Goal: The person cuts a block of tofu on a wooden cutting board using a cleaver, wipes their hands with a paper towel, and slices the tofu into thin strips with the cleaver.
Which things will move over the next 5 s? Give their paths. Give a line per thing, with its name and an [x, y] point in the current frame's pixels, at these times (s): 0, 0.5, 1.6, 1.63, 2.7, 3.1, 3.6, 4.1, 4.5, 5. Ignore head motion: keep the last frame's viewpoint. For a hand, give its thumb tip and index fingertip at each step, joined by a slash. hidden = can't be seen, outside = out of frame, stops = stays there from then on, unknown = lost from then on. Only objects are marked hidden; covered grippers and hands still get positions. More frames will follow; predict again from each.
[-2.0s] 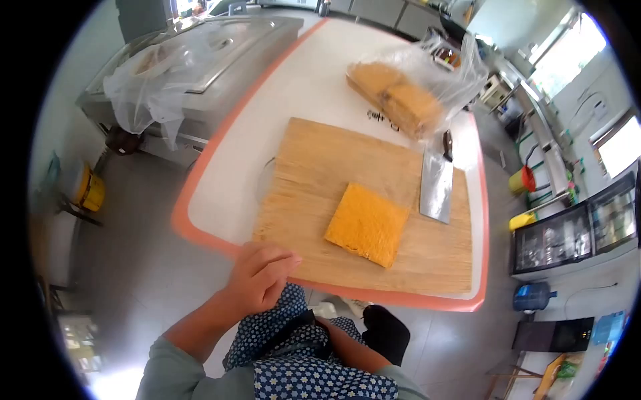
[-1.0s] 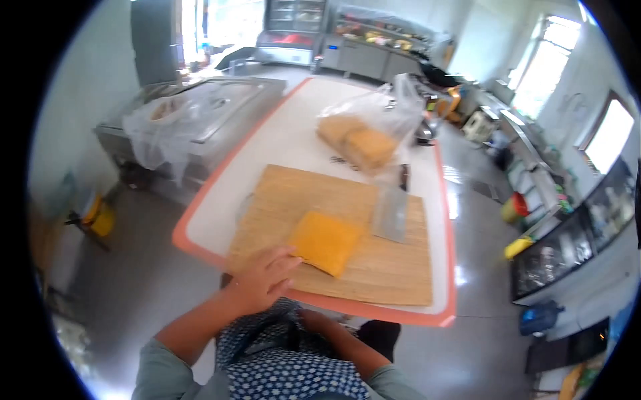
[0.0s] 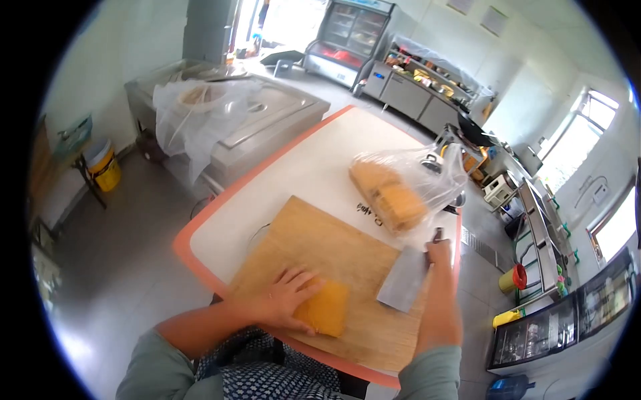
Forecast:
steel cleaver with dark handle: [406, 276] [433, 290] [420, 321] [422, 318] [329, 307] [334, 301] [342, 300] [348, 300] [347, 297] [342, 293]
orange tofu block: [320, 305] [326, 295] [324, 293] [324, 293] [332, 291] [334, 291] [319, 284] [311, 281] stops
left hand: [311, 329]/[317, 281] [324, 329]/[324, 289] [315, 325]/[320, 303] [315, 324]/[320, 302] unknown
right hand: [429, 244]/[441, 241] [472, 296]/[486, 276] [414, 379]/[431, 356] [412, 381]/[432, 356] [334, 369]/[346, 337] [341, 366]/[355, 334] [340, 361]/[355, 326] [349, 360]/[362, 323] [352, 353]/[357, 316] [351, 346]/[361, 310]

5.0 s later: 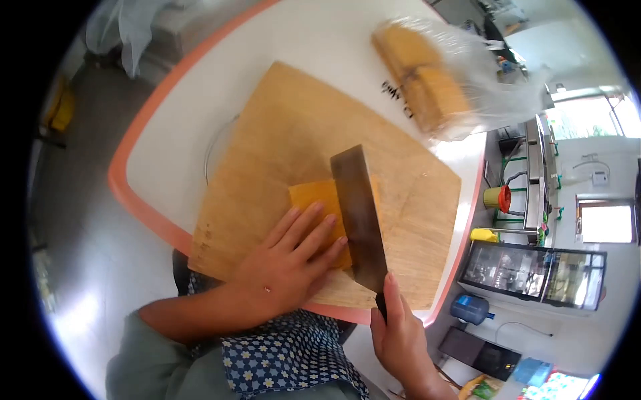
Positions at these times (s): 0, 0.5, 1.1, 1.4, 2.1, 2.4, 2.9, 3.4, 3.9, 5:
steel cleaver with dark handle: [360, 222] [445, 230] [437, 230] [435, 228] [441, 233] [475, 222] [477, 242] [560, 268] [520, 250] [341, 248]
orange tofu block: [324, 215] [346, 275] [356, 246] [356, 246] [356, 246] [356, 246] [356, 246] [356, 213] [363, 292] [337, 281]
orange tofu half: hidden [370, 230] [372, 242] [375, 239] [355, 277] [375, 275] [400, 222] [412, 212] stops
left hand: [326, 275]/[342, 242] [319, 279]/[327, 215] [336, 223]/[384, 209] [346, 225]/[383, 211] [354, 271]/[341, 246] [368, 269]/[363, 237] [405, 216]/[415, 199] [329, 216]/[306, 149] [318, 302]/[330, 249] [314, 278]/[325, 262]
right hand: [374, 311]/[397, 271] [431, 305]/[455, 278] [422, 297]/[443, 276] [421, 297]/[445, 276] [436, 301]/[447, 277] [446, 307]/[462, 291] [448, 306]/[459, 293] [519, 380]/[532, 336] [456, 360]/[479, 323] [395, 317]/[396, 302]

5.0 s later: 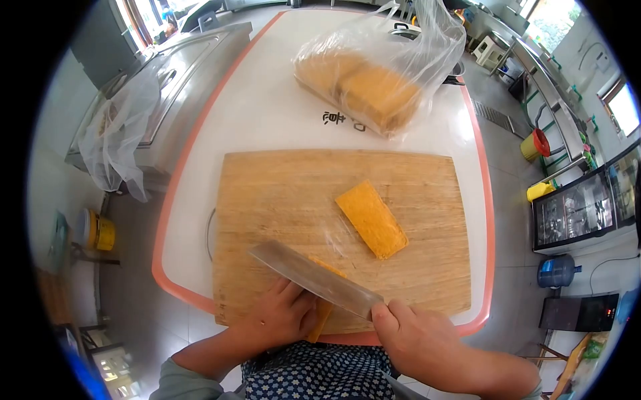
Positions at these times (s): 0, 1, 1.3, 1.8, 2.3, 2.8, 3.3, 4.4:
steel cleaver with dark handle: [319, 279] [325, 270] [324, 275] [385, 265] [438, 250] [438, 251] [438, 251] hidden
orange tofu block: [320, 308] [315, 329] [314, 326] [313, 320] [314, 324] [328, 318] [327, 295] hidden
left hand: [310, 309]/[315, 294] [309, 315]/[308, 298] [321, 345]/[320, 324] [310, 337]/[305, 317] [307, 335]/[306, 316] [309, 325]/[305, 298] [299, 283]/[293, 250] [532, 356]/[547, 336]
right hand: [384, 331]/[380, 317] [398, 334]/[406, 317] [394, 343]/[413, 344] [409, 341]/[442, 329] [446, 313]/[477, 296] [491, 344]/[508, 298] [496, 246]/[513, 220] [423, 397]/[423, 397]

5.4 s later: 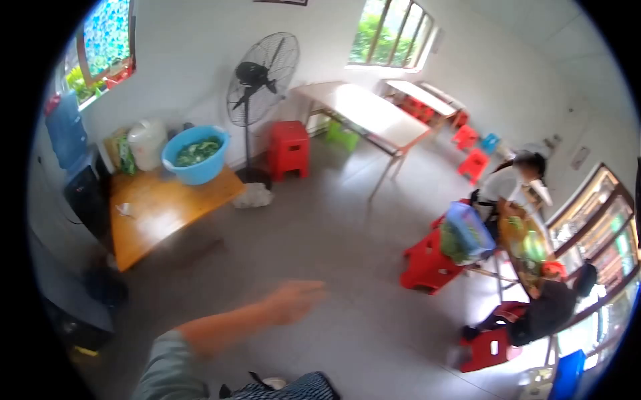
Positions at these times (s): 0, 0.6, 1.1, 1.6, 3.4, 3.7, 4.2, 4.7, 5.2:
left hand: [313, 308]/[325, 293] [238, 298]/[234, 300] [386, 150]/[385, 150] [410, 141]/[412, 133] unknown
right hand: [369, 392]/[371, 391] [422, 298]/[425, 298] [409, 267]/[412, 271] [447, 164]/[449, 163] unknown

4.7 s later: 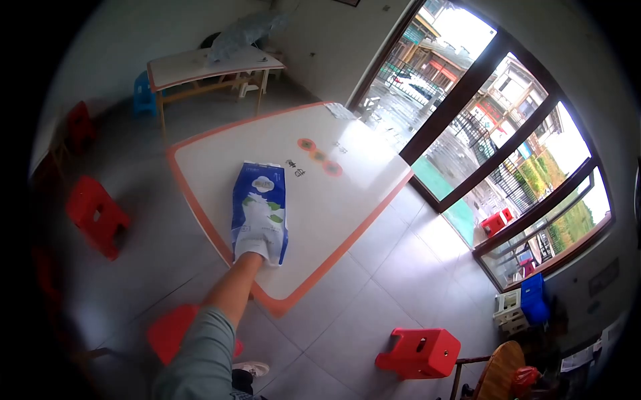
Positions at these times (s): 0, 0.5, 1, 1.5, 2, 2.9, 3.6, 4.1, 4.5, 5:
blue and white tissue pack: [260, 212] [259, 225] [252, 223] [250, 221] [260, 239] [274, 247] [291, 229] [291, 229] [291, 229] hidden
white paper towel: hidden hidden hidden hidden hidden [250, 272] [245, 268] outside outside outside
left hand: [262, 240]/[261, 231] [255, 257]/[255, 249] [254, 272]/[255, 264] [258, 266]/[260, 261] [259, 275]/[260, 272] [244, 273]/[245, 270] [221, 284]/[220, 282] outside outside outside
right hand: outside/[326, 399] [313, 383]/[322, 377] [241, 286]/[238, 259] [249, 255]/[248, 247] [242, 261]/[242, 254] [264, 265]/[263, 258] [281, 294]/[283, 282] outside outside outside

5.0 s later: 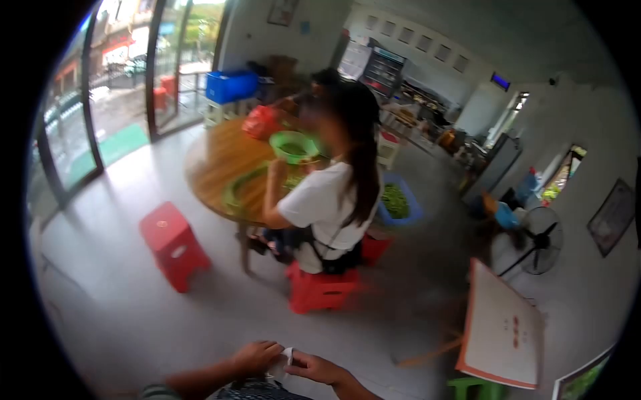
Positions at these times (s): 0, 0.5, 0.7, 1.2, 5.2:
white paper towel: [283, 361] [406, 332] [428, 301] [450, 239] [391, 106]
left hand: [282, 362]/[282, 354] [419, 318]/[417, 319] [430, 292]/[426, 293] [451, 233]/[452, 242] [394, 111]/[393, 110]
right hand: [288, 372]/[282, 366] [401, 336]/[401, 329] [426, 306]/[421, 301] [456, 243]/[450, 239] [425, 151]/[425, 154]

